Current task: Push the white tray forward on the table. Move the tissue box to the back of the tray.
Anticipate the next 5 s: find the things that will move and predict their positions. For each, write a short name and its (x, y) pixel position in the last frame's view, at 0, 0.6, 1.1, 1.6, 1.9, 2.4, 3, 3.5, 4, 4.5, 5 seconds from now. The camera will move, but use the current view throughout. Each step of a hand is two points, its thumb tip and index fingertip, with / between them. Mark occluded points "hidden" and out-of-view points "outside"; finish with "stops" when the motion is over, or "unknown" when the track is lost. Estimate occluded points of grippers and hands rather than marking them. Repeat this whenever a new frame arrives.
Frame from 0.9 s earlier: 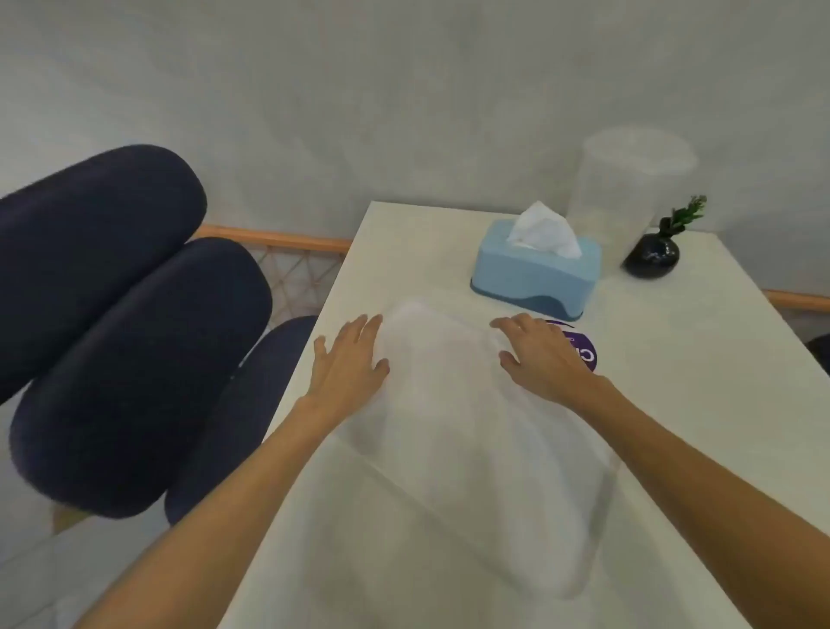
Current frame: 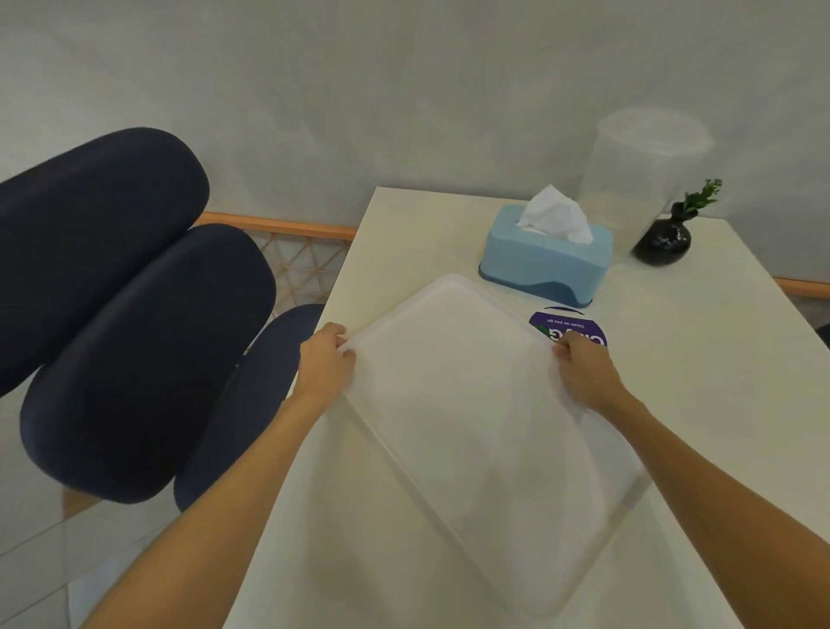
white plastic tray: (482, 425) (467, 388) (417, 370) (415, 373) stops
blue tissue box: (547, 253) (547, 253) (547, 253) (547, 253) (547, 253) (547, 253) (547, 250) (548, 249) (532, 214) (435, 198) (424, 203)
left hand: (346, 350)/(342, 329) (376, 389)/(381, 379) (321, 349)/(326, 368) (323, 350)/(323, 347) (324, 351)/(321, 341) (371, 292)/(369, 274) (503, 215)/(474, 220) (506, 218)/(503, 238) (479, 191)/(479, 202) (390, 182)/(393, 194) (384, 180)/(388, 197)
right hand: (562, 347)/(562, 346) (566, 355)/(566, 353) (513, 372)/(512, 375) (511, 377)/(511, 377) (510, 377)/(510, 374) (566, 333)/(562, 333) (601, 245)/(607, 257) (591, 240)/(605, 241) (569, 210)/(594, 203) (469, 184)/(483, 179) (455, 187)/(469, 188)

